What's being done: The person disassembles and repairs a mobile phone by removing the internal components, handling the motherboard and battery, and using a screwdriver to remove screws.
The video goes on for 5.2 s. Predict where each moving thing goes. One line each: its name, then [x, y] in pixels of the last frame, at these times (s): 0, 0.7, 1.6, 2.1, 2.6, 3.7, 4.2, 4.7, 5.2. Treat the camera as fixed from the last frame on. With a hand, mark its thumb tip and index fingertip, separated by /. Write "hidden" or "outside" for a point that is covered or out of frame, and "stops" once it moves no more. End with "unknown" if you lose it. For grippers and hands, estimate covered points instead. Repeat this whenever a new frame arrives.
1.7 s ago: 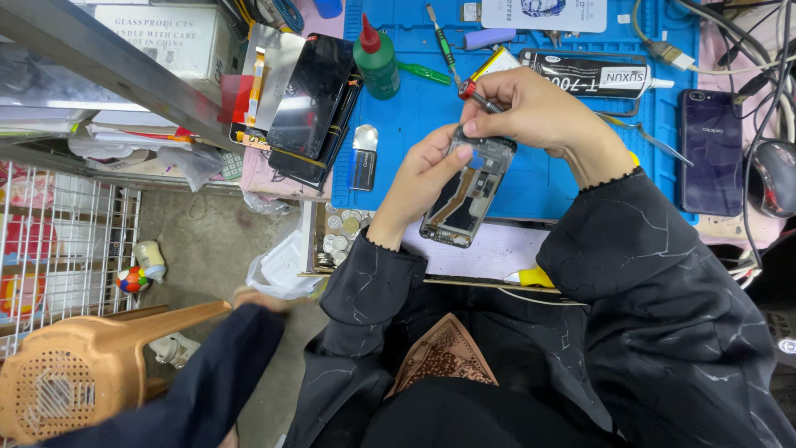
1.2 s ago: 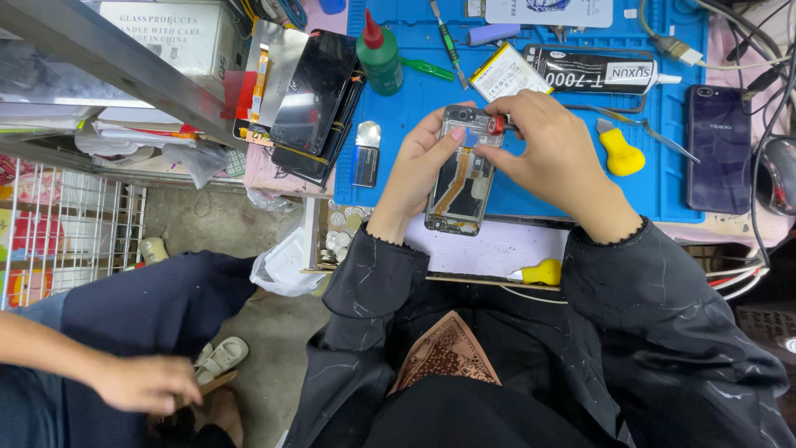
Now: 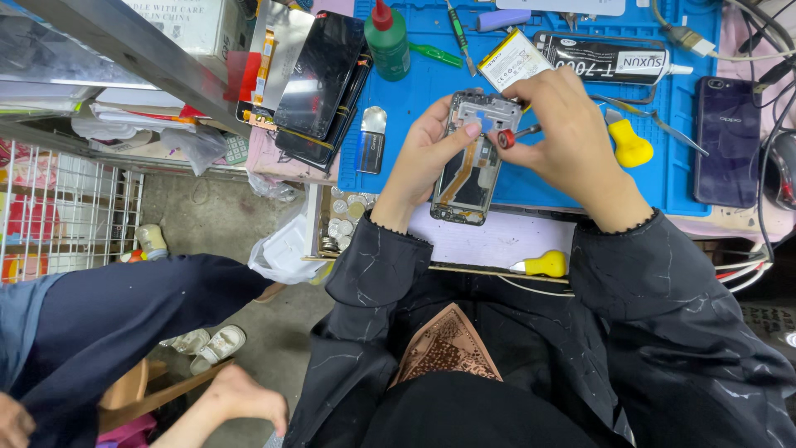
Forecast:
red-capped precision screwdriver: [530, 131] [522, 126] [548, 122] [545, 113] [506, 80] hidden hidden hidden hidden
left hand: [475, 125]/[479, 98] [478, 125]/[480, 94] [458, 116]/[474, 98] [466, 119]/[481, 99] [472, 128]/[486, 98] [450, 111]/[475, 84] [458, 109]/[475, 83] [443, 103]/[469, 82] [461, 123]/[471, 82]
right hand: [498, 138]/[509, 96] [500, 143]/[499, 98] [504, 124]/[515, 106] [512, 120]/[513, 87] [472, 104]/[477, 95] [494, 148]/[493, 93] [495, 126]/[490, 92] [506, 123]/[500, 86] [494, 130]/[484, 107]

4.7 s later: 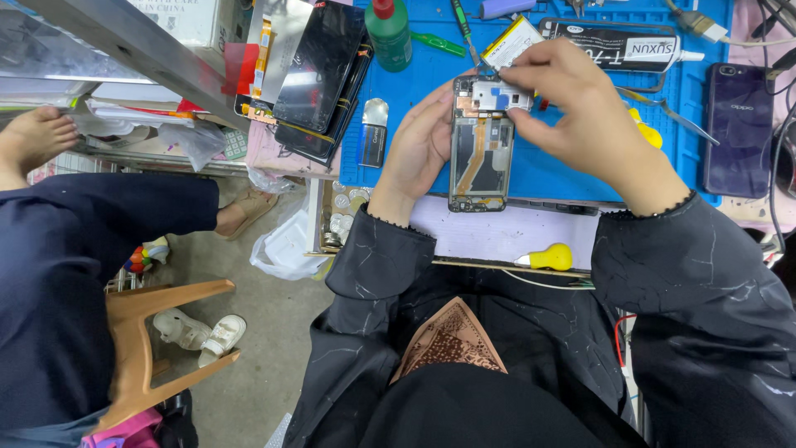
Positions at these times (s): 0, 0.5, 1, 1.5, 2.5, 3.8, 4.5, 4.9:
silver motherboard shield plate with blue sticker: [501, 96] [490, 98] [488, 98] [490, 102] [468, 106] [485, 104] stops
left hand: [448, 95]/[475, 73] [466, 115]/[476, 73] [463, 107]/[478, 71] [465, 109]/[479, 71] [457, 102]/[471, 76] [479, 111]/[484, 104] stops
right hand: [513, 115]/[507, 76] [501, 122]/[490, 98] [498, 120]/[492, 97] [502, 127]/[493, 100] [488, 123]/[472, 93] [513, 105]/[504, 105] [503, 123]/[506, 98] [503, 121]/[499, 95]

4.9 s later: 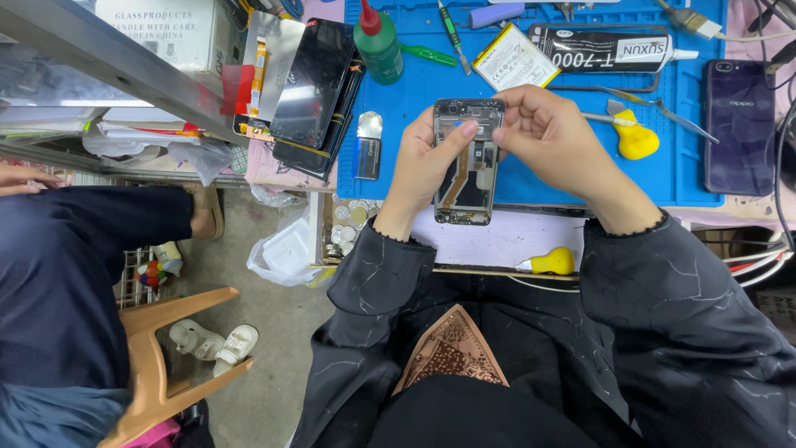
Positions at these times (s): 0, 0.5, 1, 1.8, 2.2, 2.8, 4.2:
opened smartphone chassis: [466, 162] [472, 163] [482, 164] [478, 171] [475, 172] [476, 175] [479, 163]
silver motherboard shield plate with blue sticker: [471, 124] [478, 127] [493, 131] [489, 139] [484, 140] [489, 142] [488, 125]
right hand: [495, 134]/[490, 108] [506, 114]/[502, 113] [515, 112]/[518, 116] [476, 111]/[477, 113] [472, 113]/[477, 115] [473, 112]/[477, 116] [495, 126]/[493, 111]

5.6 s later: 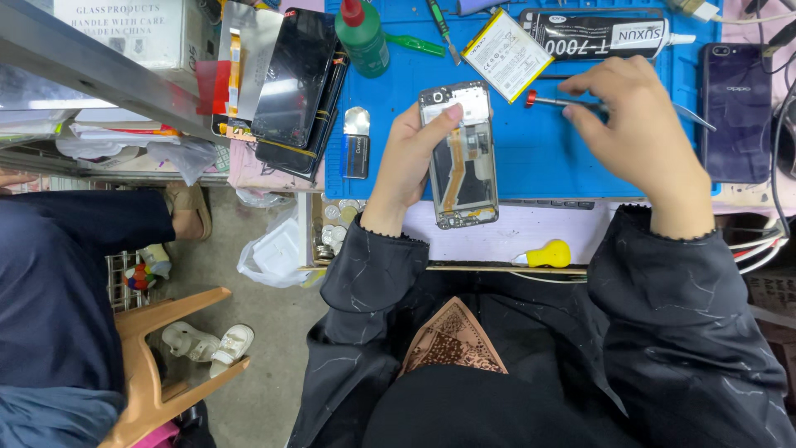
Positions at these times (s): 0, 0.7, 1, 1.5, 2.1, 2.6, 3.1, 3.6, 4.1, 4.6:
opened smartphone chassis: [460, 154] [464, 143] [465, 140] [462, 133] [464, 135] [468, 136] [464, 140] [462, 139] [443, 152] [446, 156]
red-capped precision screwdriver: [576, 103] [594, 75] [634, 53] [552, 112] [566, 125] [566, 125] [566, 125] [566, 125] [552, 121] [539, 13]
silver motherboard shield plate with blue sticker: [456, 111] [452, 98] [453, 95] [444, 89] [445, 94] [449, 95] [447, 99] [443, 97] [434, 104] [443, 107]
left hand: [456, 109]/[468, 100] [437, 101]/[453, 90] [442, 102]/[455, 90] [434, 96]/[448, 81] [438, 103]/[453, 79] [440, 111]/[457, 80] [437, 114]/[451, 86] [433, 109]/[444, 85] [423, 102]/[445, 85] [431, 105]/[440, 76]
right hand: [572, 114]/[571, 99] [590, 96]/[587, 80] [624, 62]/[647, 49] [552, 120]/[543, 101] [623, 438]/[613, 423] outside [429, 441]/[413, 417] [496, 380]/[501, 376] [576, 130]/[567, 121] [517, 44]/outside

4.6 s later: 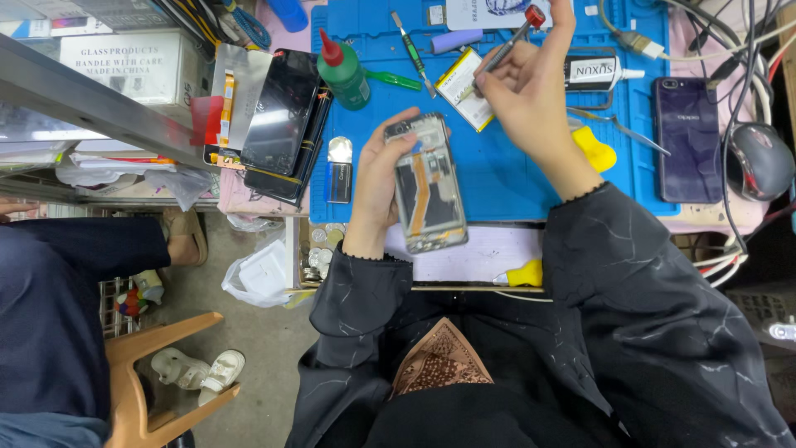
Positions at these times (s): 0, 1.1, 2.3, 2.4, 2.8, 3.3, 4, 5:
opened smartphone chassis: [425, 183] [442, 183] stops
red-capped precision screwdriver: [504, 52] [494, 67] [473, 76] [472, 75] [473, 74] [473, 78] stops
silver motherboard shield plate with blue sticker: [420, 138] [440, 144] stops
left hand: [409, 136]/[416, 109] [431, 143]/[430, 116] [439, 146]/[439, 111] [437, 147]/[437, 112] [437, 147]/[436, 113] [431, 143]/[440, 118] stops
right hand: [486, 80]/[546, 8] [482, 81]/[528, 13] [460, 94]/[505, 29] [461, 96]/[504, 28] [464, 96]/[508, 27] [460, 96]/[509, 29] [457, 95]/[506, 32] [457, 96]/[503, 33]

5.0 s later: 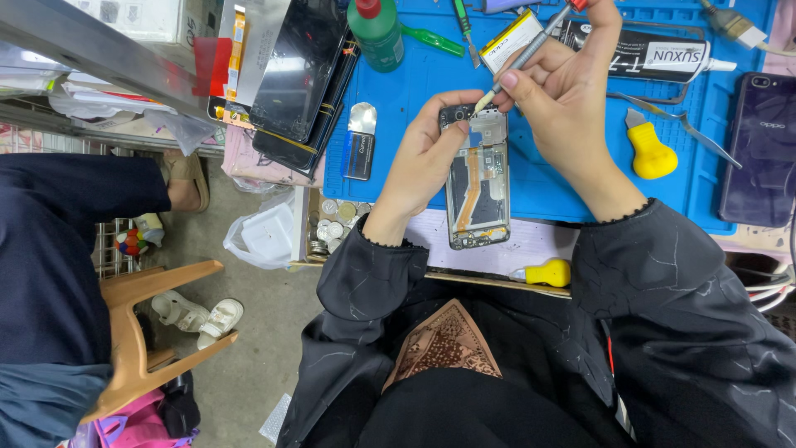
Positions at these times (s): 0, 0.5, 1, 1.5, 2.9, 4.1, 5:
red-capped precision screwdriver: [527, 55] [535, 55] [534, 72] [531, 76] [533, 58] [529, 65] [522, 81]
right hand: [509, 73]/[577, 1] [513, 78]/outside [506, 95]/[597, 22] [509, 98]/[600, 27] [514, 71]/[584, 3] [505, 86]/[592, 15] [499, 94]/[557, 46]

